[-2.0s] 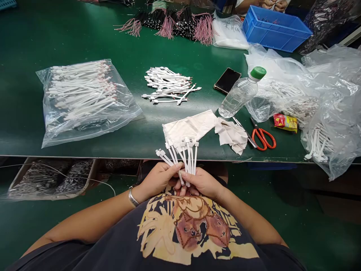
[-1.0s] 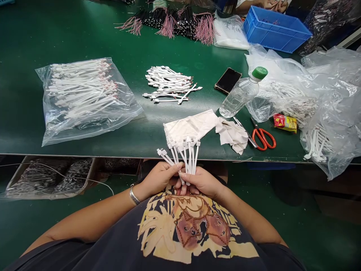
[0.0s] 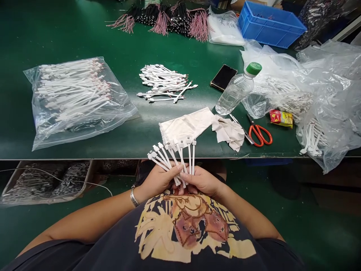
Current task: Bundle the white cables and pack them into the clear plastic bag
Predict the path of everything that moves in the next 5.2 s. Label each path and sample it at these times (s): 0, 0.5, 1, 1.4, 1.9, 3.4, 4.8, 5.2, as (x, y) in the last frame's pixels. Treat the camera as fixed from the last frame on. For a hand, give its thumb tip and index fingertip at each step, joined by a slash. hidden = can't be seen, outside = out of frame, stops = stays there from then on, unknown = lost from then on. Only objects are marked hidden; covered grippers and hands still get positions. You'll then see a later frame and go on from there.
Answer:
bundle of white cables: (177, 160) (176, 159) (175, 160) (174, 160) (177, 161) (175, 163) (149, 176) (84, 202)
left hand: (184, 166)/(184, 177) (185, 162)/(186, 174) (183, 161)/(189, 165) (182, 160)/(187, 164) (185, 163)/(191, 170) (177, 163)/(177, 182) (153, 200)/(174, 184) (94, 200)/(96, 150)
right hand: (181, 173)/(174, 187) (179, 175)/(173, 185) (181, 171)/(173, 182) (183, 169)/(173, 182) (190, 170)/(173, 184) (177, 175)/(169, 181) (159, 196)/(154, 195) (93, 181)/(82, 185)

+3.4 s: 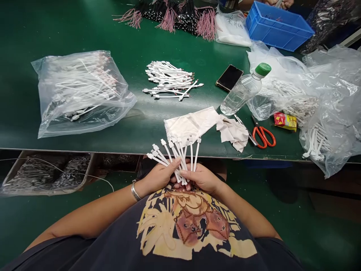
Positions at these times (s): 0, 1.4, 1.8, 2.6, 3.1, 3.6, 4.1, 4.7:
bundle of white cables: (178, 160) (154, 170) (91, 193) (89, 99) (84, 100) hidden hidden hidden
clear plastic bag of white cables: (81, 93) (81, 93) (81, 93) (75, 87) (75, 89) (78, 89) stops
crumpled white rag: (234, 132) (234, 132) (234, 132) (234, 132) (234, 132) (234, 132) (234, 132) (240, 123)
left hand: (180, 159)/(180, 179) (160, 194)/(179, 179) (101, 191)/(105, 142) (28, 109)/(32, 107) (75, 125)/(74, 123) (123, 114)/(130, 112) (143, 87)/(136, 92) (182, 129)/(182, 128)
right hand: (181, 171)/(172, 177) (164, 191)/(157, 190) (100, 172)/(89, 176) (82, 98)/(85, 102) (89, 119)/(85, 103) (158, 138)/(154, 131) (242, 136)/(239, 129) (246, 118)/(242, 120)

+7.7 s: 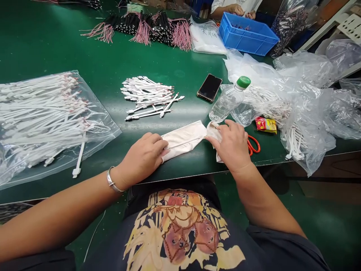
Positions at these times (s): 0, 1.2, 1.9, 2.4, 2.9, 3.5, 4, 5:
crumpled white rag: (214, 136) (221, 142) stops
single white cable: (182, 144) (181, 154) (168, 161) (23, 179) (56, 162) (62, 160) hidden hidden
left hand: (168, 151)/(167, 148) (157, 153)/(163, 152) (139, 168)/(146, 161) (24, 187)/(22, 177) (67, 172)/(61, 168) (67, 177)/(73, 176) (59, 161)/(70, 158) (72, 158)/(78, 152)
right hand: (208, 136)/(215, 129) (203, 156)/(194, 156) (194, 162)/(188, 158) (185, 159)/(181, 153) (185, 159)/(180, 154) (185, 161)/(180, 156) (186, 160)/(181, 155) (150, 170)/(142, 172)

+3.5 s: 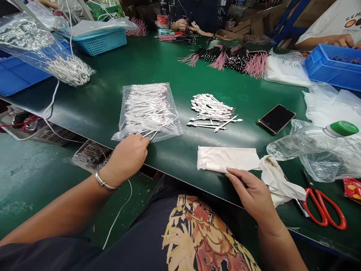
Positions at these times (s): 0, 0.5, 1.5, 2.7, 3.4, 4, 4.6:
clear plastic bag of white cables: (148, 111) (148, 111) (146, 111) (136, 107) (135, 107) (140, 111) (145, 109)
single white cable: (154, 135) hidden hidden (154, 144) (154, 143) (158, 138) hidden
left hand: (145, 147)/(146, 148) (146, 134)/(149, 135) (152, 135)/(154, 133) (154, 137)/(155, 142) (154, 137)/(155, 142) (146, 143)/(147, 145) (148, 132)/(148, 134)
right hand: (230, 179)/(226, 171) (230, 178)/(226, 171) (200, 170)/(192, 168) (157, 139)/(157, 141) (160, 124)/(160, 137) (167, 145)/(168, 145) (170, 150)/(168, 145)

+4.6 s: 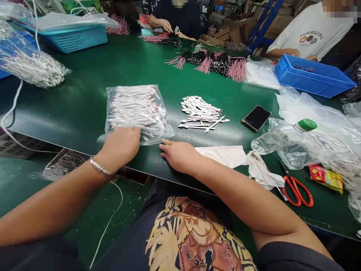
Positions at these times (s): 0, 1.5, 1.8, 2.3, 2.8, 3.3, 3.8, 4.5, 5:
folded white cloth: (222, 156) (222, 156) (222, 156) (222, 156) (222, 156) (222, 156) (222, 156) (224, 168) (219, 159)
bundle of white cables: hidden (209, 102) (216, 96) (257, 133) (258, 134) (248, 136) (249, 131) (236, 128) (248, 123)
left hand: (139, 136)/(139, 139) (206, 110)/(201, 104) (209, 105)/(201, 103) (243, 139)/(238, 140) (221, 126)/(236, 139) (224, 129)/(237, 139) (230, 130)/(238, 134) (226, 158)/(222, 159) (221, 150)/(214, 149)
right hand: (164, 154)/(161, 149) (201, 148)/(197, 147) (204, 147)/(199, 148) (239, 127)/(230, 115) (263, 120)/(244, 127) (272, 118)/(254, 121) (250, 120)/(236, 124) (228, 124)/(223, 131) (233, 120)/(227, 124)

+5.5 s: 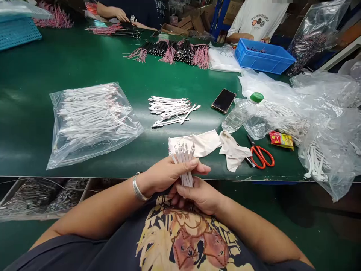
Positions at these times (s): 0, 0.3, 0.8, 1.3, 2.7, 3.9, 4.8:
bundle of white cables: (184, 163) (192, 180) (190, 179) (189, 177) (188, 177) (185, 172) (179, 167)
left hand: (199, 162)/(206, 170) (198, 197)/(204, 189) (193, 185)/(192, 200) (192, 183)/(187, 205) (198, 190)/(200, 196) (199, 174)/(202, 174) (188, 164)/(192, 157)
right hand: (176, 188)/(172, 196) (184, 196)/(185, 210) (182, 204)/(181, 208) (186, 198)/(181, 206) (186, 204)/(182, 206) (186, 200)/(181, 206) (201, 177)/(198, 188)

